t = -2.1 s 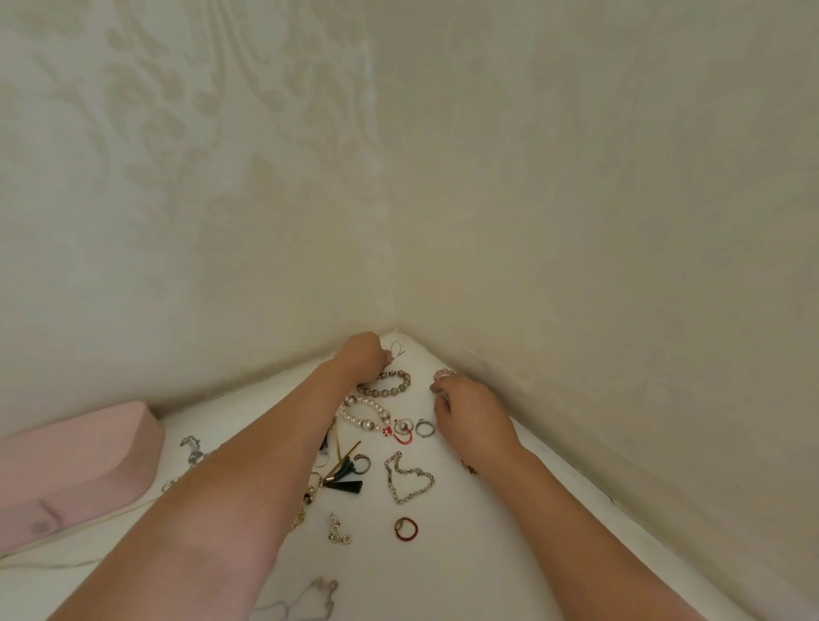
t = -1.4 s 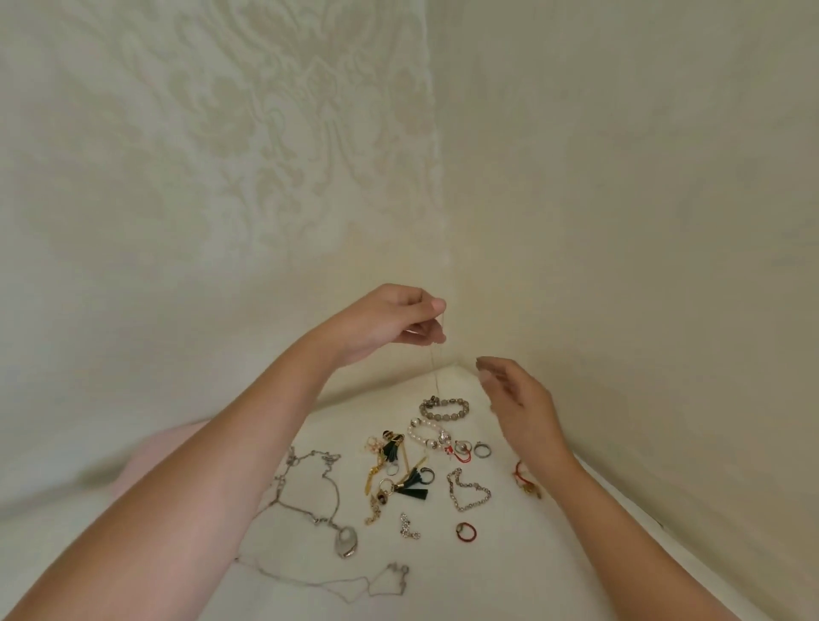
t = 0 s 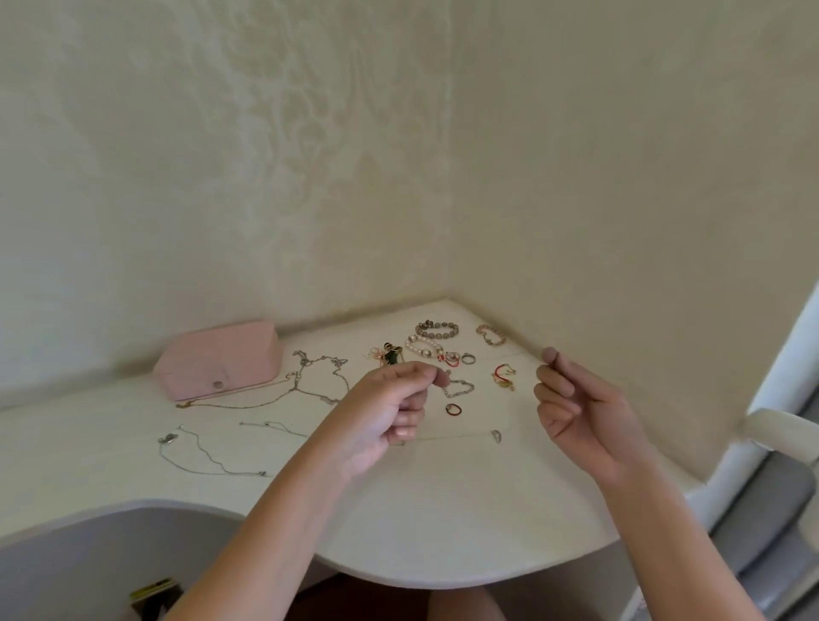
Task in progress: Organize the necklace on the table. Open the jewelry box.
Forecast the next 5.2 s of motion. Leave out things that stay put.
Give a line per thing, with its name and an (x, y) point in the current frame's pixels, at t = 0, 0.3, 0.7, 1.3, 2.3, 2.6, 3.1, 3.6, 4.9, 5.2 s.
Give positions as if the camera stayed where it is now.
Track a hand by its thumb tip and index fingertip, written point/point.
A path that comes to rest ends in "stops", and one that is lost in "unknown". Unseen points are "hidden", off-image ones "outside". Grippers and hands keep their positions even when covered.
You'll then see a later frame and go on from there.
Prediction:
thin silver necklace with small round charm: (471, 433) (537, 458) (516, 464) (474, 456) stops
left hand: (435, 372)/(447, 387) (478, 400)/(496, 411) (466, 430)/(475, 450) (364, 403)/(362, 427) (208, 384)/(183, 337) (203, 376)/(183, 339) (200, 376)/(184, 341) (210, 385)/(180, 338) (168, 330)/(175, 339) (154, 327)/(176, 345)
right hand: (557, 359)/(550, 359) (587, 357)/(570, 365) (527, 371)/(516, 384) (444, 357)/(456, 365) (225, 377)/(203, 338) (224, 380)/(205, 350) (216, 386)/(188, 359) (207, 368)/(188, 358) (236, 275)/(236, 274) (233, 292)/(207, 272)

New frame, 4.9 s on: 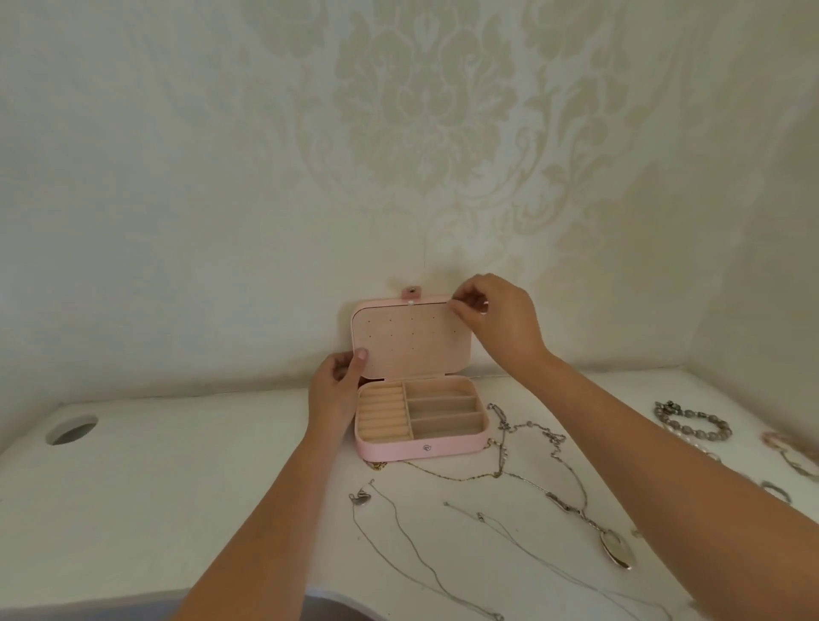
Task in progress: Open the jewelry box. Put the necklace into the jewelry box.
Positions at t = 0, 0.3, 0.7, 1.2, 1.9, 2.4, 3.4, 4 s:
thin silver necklace with small pendant: (415, 558) (415, 558) (415, 558) (415, 558) (415, 558) (417, 566) (421, 510) (450, 432)
left hand: (361, 349)/(362, 359) (349, 344)/(363, 366) (352, 347)/(361, 365) (346, 347)/(361, 366) (360, 359)/(355, 368) (345, 472)/(345, 452) (304, 492)/(297, 537) (350, 535)/(366, 511)
right hand: (454, 303)/(453, 301) (445, 322)/(421, 294) (463, 313)/(457, 302) (465, 307)/(464, 307) (462, 573)/(447, 547) (438, 598)/(445, 587) (545, 516)/(520, 493) (586, 318)/(552, 324)

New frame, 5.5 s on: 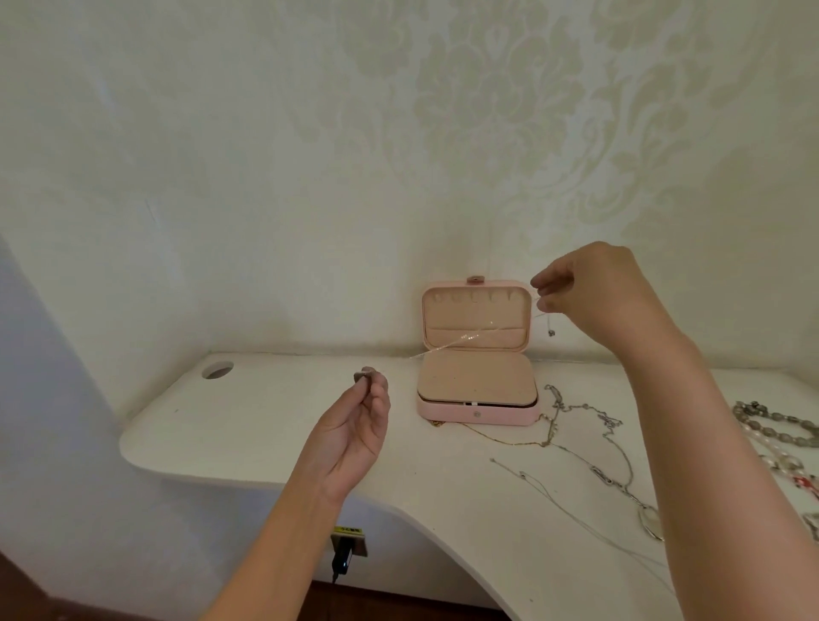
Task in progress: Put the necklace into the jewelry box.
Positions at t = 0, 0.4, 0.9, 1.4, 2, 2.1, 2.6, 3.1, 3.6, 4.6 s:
pink jewelry box: (477, 353) (477, 353) (477, 353) (474, 353) (472, 353) (474, 338) (483, 322) (536, 461) (539, 474) (541, 473)
thin silver necklace with small pendant: (463, 341) (495, 343) (504, 348) (592, 334) (591, 330) (603, 326) (650, 302) (723, 373) (627, 370) (494, 359)
left hand: (371, 392)/(376, 374) (427, 421)/(422, 409) (462, 436)/(462, 417) (438, 322)/(425, 334) (437, 310)/(441, 326) (437, 296)/(445, 312) (430, 286)/(446, 312) (458, 407)/(481, 436) (474, 417)/(479, 452) (477, 446)/(482, 437)
right hand: (544, 299)/(533, 281) (544, 279)/(545, 277) (511, 266)/(511, 272) (556, 249)/(562, 250) (575, 248)/(583, 250) (577, 244)/(585, 246) (646, 189)/(653, 195) (698, 230)/(714, 238) (578, 237)/(591, 239) (465, 247)/(476, 250)

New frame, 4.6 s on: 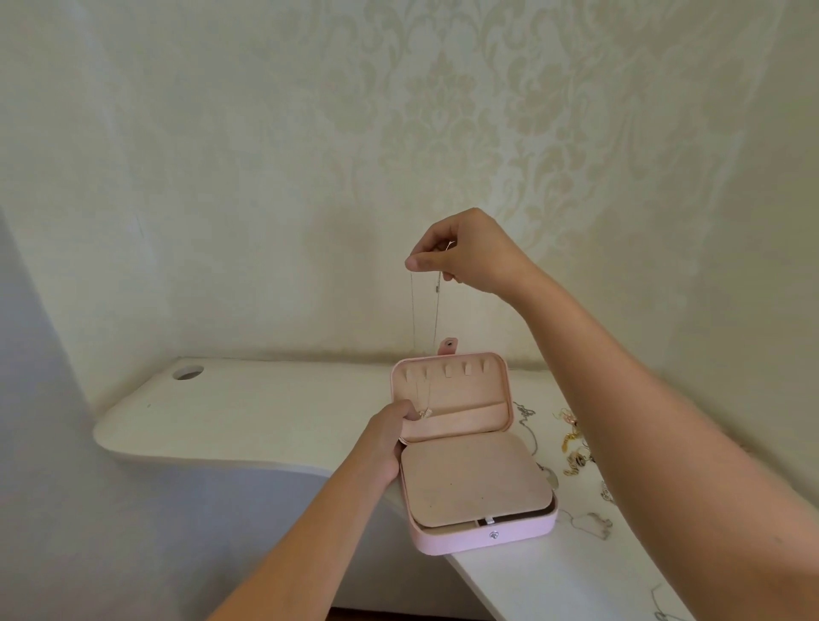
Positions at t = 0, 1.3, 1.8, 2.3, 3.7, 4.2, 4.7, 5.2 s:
thin silver necklace with small pendant: (425, 343) (418, 356) (418, 374) (416, 384) (397, 394) (397, 396) (393, 398) (305, 341)
right hand: (406, 264)/(414, 266) (402, 281)/(408, 282) (406, 313)/(412, 313) (410, 343)/(408, 342) (402, 369)/(402, 369) (399, 369)/(399, 368) (400, 371)/(395, 375) (421, 380)/(411, 380)

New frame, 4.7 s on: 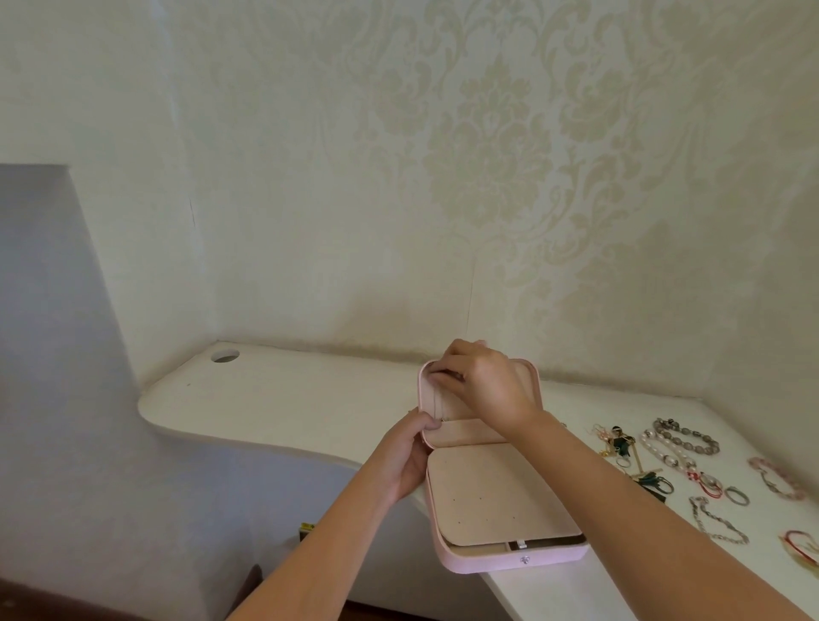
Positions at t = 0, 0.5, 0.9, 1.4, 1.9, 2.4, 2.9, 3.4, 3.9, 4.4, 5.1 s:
pink jewelry box: (495, 462) (489, 459) (488, 464) (409, 433) (335, 414) (367, 411) (345, 407) (347, 406) (371, 412) (394, 417) (397, 419)
thin silver necklace with small pendant: (436, 398) (343, 349) stops
gold chain necklace: hidden hidden hidden (472, 426) (472, 426) (472, 426) (463, 421) (465, 426) (464, 427) (471, 399) (420, 314)
left hand: (443, 426)/(453, 412) (437, 422)/(455, 414) (434, 428)/(461, 427) (367, 379)/(384, 390) (306, 372)/(311, 388) (334, 364)/(343, 385) (312, 362)/(323, 378) (313, 361)/(325, 374) (338, 361)/(346, 372) (366, 377)/(366, 375) (366, 378)/(363, 385)
right hand: (436, 372)/(430, 376) (457, 382)/(447, 381) (426, 432)/(454, 447) (484, 356)/(476, 367) (489, 383)/(472, 382) (497, 412)/(496, 404) (492, 397)/(491, 398) (442, 411)/(435, 401) (438, 409)/(446, 407) (460, 354)/(457, 351) (419, 235)/(409, 229)

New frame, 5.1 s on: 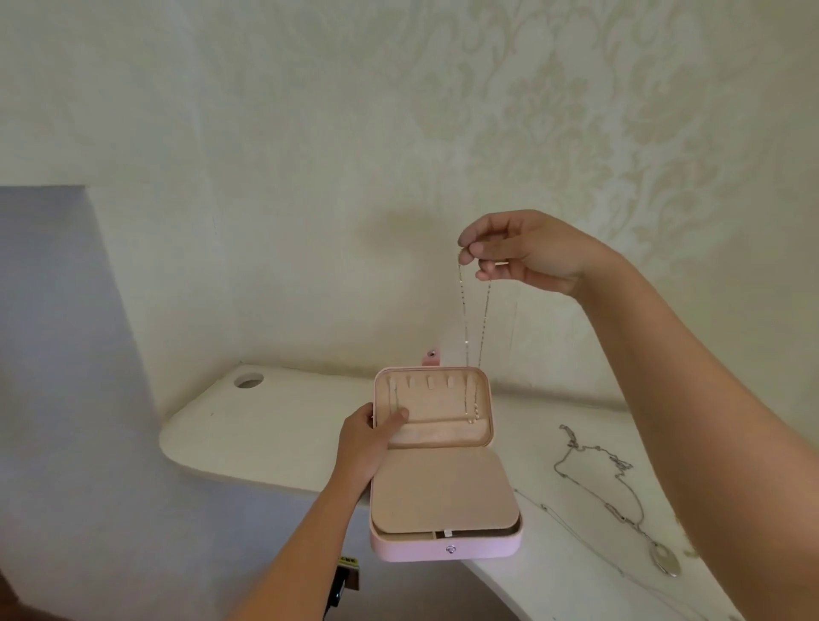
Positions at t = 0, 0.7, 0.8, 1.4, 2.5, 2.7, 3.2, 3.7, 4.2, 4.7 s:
gold chain necklace: (473, 346) (423, 339) (415, 344) (417, 366) (424, 429) (422, 428) (420, 410) (416, 392) stops
right hand: (472, 255)/(461, 249) (422, 269)/(413, 262) (419, 272)/(410, 265) (416, 298)/(410, 286) (437, 412)/(419, 421) (433, 423)/(415, 434) (426, 386)/(410, 393) (415, 344)/(405, 344) (411, 365)/(401, 368) (415, 359)/(408, 353)

